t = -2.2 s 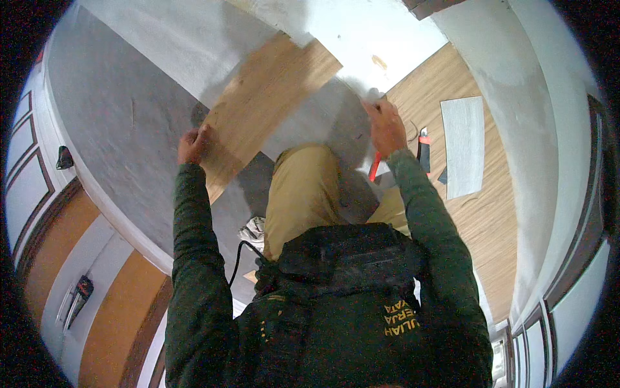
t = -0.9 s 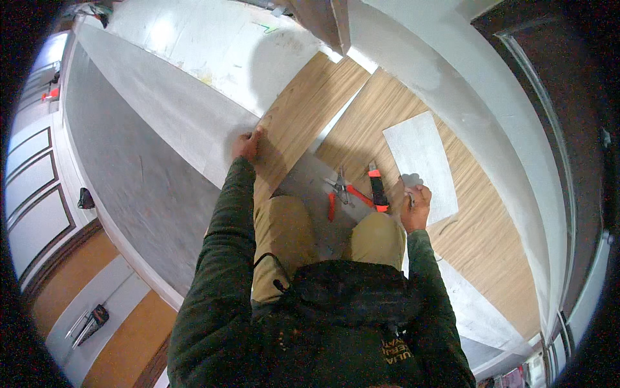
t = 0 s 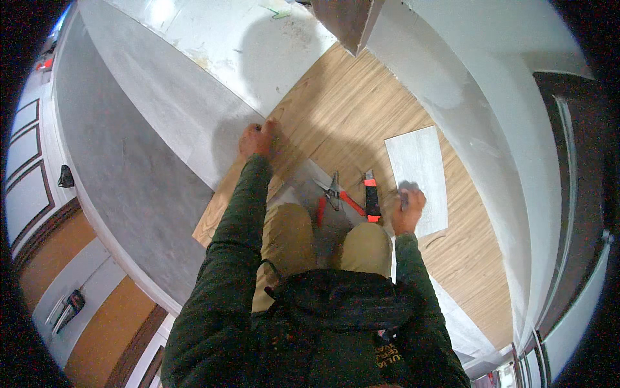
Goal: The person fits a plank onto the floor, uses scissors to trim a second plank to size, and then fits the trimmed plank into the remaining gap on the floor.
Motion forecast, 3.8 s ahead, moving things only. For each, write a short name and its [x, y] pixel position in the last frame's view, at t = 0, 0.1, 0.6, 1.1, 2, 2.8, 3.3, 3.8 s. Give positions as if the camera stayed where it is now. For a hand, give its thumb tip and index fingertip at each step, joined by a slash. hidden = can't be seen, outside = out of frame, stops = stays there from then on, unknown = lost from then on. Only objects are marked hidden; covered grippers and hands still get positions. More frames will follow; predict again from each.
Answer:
notched wood-grain vinyl plank: [283, 138] [281, 141] [285, 138] [290, 135] [292, 135] [300, 134] [297, 130] hidden
left hand: [270, 122]/[258, 128] [269, 124]/[257, 131] [275, 123]/[265, 135] [275, 125]/[260, 126] [301, 131]/[277, 114] [300, 139]/[277, 125] [299, 131]/[277, 115] unknown
right hand: [398, 198]/[402, 190] [381, 180]/[385, 170] [348, 126]/[359, 100] [349, 125]/[358, 99] [351, 124]/[364, 102] [358, 132]/[367, 110] [358, 123]/[368, 100] [356, 123]/[365, 101]

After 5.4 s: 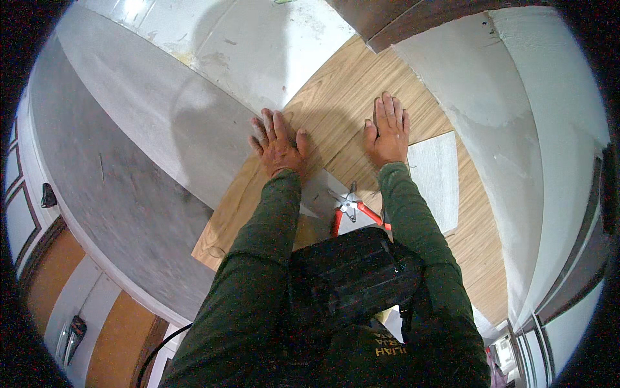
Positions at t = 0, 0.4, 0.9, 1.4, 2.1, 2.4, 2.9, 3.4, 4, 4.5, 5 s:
notched wood-grain vinyl plank: [295, 141] [295, 135] [300, 126] [295, 126] [293, 128] [294, 136] [291, 133] [291, 131] [290, 145] [289, 143] [297, 131]
red-handled scissors: [349, 207] [349, 207] [349, 207] [349, 207] [349, 207] [349, 207] [343, 207] [376, 218] [428, 234] [423, 240] [426, 250]
left hand: [303, 131]/[273, 113] [300, 132]/[271, 113] [297, 131]/[269, 113] [293, 132]/[265, 113] [295, 132]/[268, 115] [298, 134]/[271, 116] [297, 132]/[271, 114] [298, 132]/[270, 114] [303, 131]/[276, 113] [302, 131]/[274, 113] [308, 94]/[292, 89]
right hand: [371, 122]/[379, 98] [368, 123]/[376, 99] [365, 122]/[374, 99] [363, 122]/[376, 99] [367, 125]/[377, 103] [348, 215]/[364, 193] [336, 213]/[354, 193] [376, 227]/[375, 199] [438, 244]/[427, 225] [415, 247]/[427, 232] [416, 251]/[424, 237]

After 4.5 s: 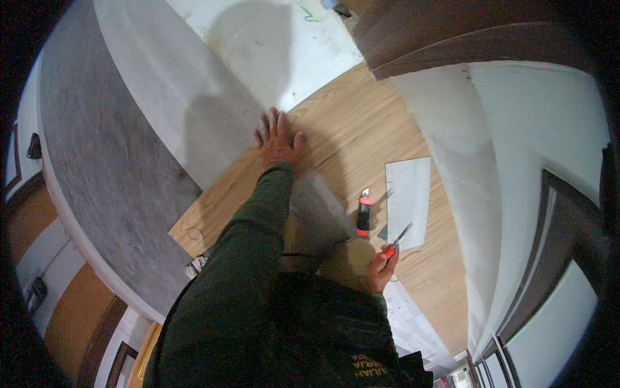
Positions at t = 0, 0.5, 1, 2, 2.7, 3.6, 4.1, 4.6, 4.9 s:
notched wood-grain vinyl plank: [286, 144] [294, 134] [290, 140] [252, 318] [259, 364] [264, 372] stops
red-handled scissors: [392, 248] [394, 258] [408, 273] [388, 352] outside outside stops
left hand: [300, 135]/[278, 114] [312, 104]/[298, 97] [311, 101]/[303, 102] [222, 291]/[217, 274] [321, 377]/[320, 365] [315, 381]/[312, 371] stops
right hand: [383, 254]/[397, 243] [385, 258]/[393, 248] [398, 275]/[407, 263] [358, 352]/[373, 313] outside/[379, 378] outside stops

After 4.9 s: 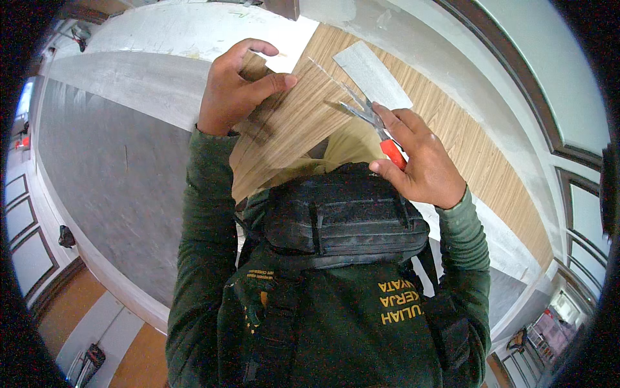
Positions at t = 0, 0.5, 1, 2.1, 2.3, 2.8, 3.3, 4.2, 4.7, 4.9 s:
notched wood-grain vinyl plank: [268, 136] [268, 136] [268, 137] [271, 137] [272, 138] [272, 139] [276, 143] [286, 138] stops
red-handled scissors: [381, 133] [379, 132] [378, 133] [381, 136] [380, 137] [378, 138] [395, 147] [384, 142] stops
left hand: [291, 80]/[275, 57] [287, 80]/[272, 57] [289, 82]/[273, 57] [292, 83]/[273, 62] [295, 88]/[270, 72] [294, 91]/[271, 72] [312, 94]/[291, 74] [319, 90]/[297, 73] stops
right hand: [376, 164]/[380, 107] [376, 160]/[377, 108] [372, 162]/[376, 113] [379, 161]/[380, 117] [379, 162]/[379, 114] [374, 164]/[376, 117] [398, 173]/[395, 117] [383, 165]/[382, 118] stops

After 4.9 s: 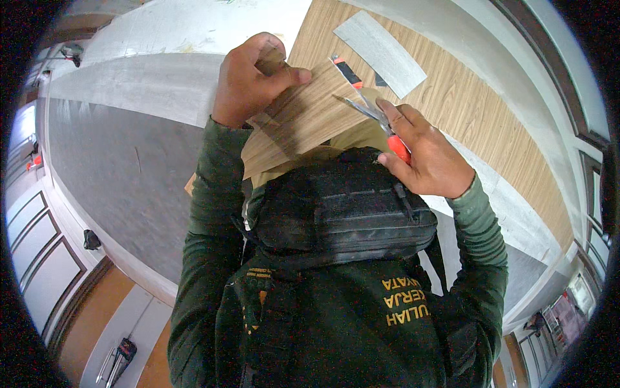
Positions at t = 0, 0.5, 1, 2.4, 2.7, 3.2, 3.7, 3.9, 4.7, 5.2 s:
red-handled scissors: [387, 129] [382, 127] [383, 124] [381, 118] [378, 118] [375, 122] [374, 120] [372, 117] [367, 113] [371, 112]
left hand: [308, 75]/[279, 59] [303, 72]/[271, 60] [302, 69]/[272, 60] [305, 72]/[271, 61] [301, 74]/[267, 61] [300, 79]/[267, 69] [299, 79]/[267, 67] [299, 76]/[268, 65] [299, 74]/[265, 66] [303, 76]/[270, 67]
right hand: [388, 156]/[384, 100] [382, 153]/[378, 101] [383, 148]/[378, 99] [380, 138]/[377, 95] [372, 141]/[370, 94] [369, 144]/[367, 94] [367, 143]/[366, 99] [366, 139]/[365, 98] [359, 134]/[360, 91] [362, 133]/[362, 93]

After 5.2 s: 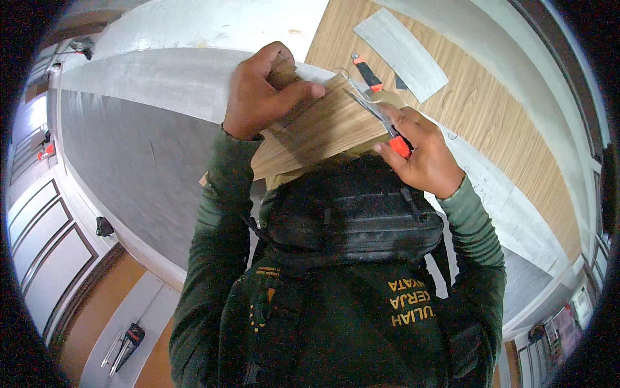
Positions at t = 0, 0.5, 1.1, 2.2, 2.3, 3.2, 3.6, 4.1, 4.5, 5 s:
red-handled scissors: [389, 127] [387, 130] [384, 124] [383, 121] [383, 121] [378, 119] [375, 122] stops
right hand: [380, 149]/[382, 106] [382, 152]/[386, 108] [379, 144]/[379, 103] [380, 143]/[379, 96] [380, 143]/[379, 97] [381, 141]/[373, 102] [369, 148]/[360, 103] [375, 144]/[364, 99] stops

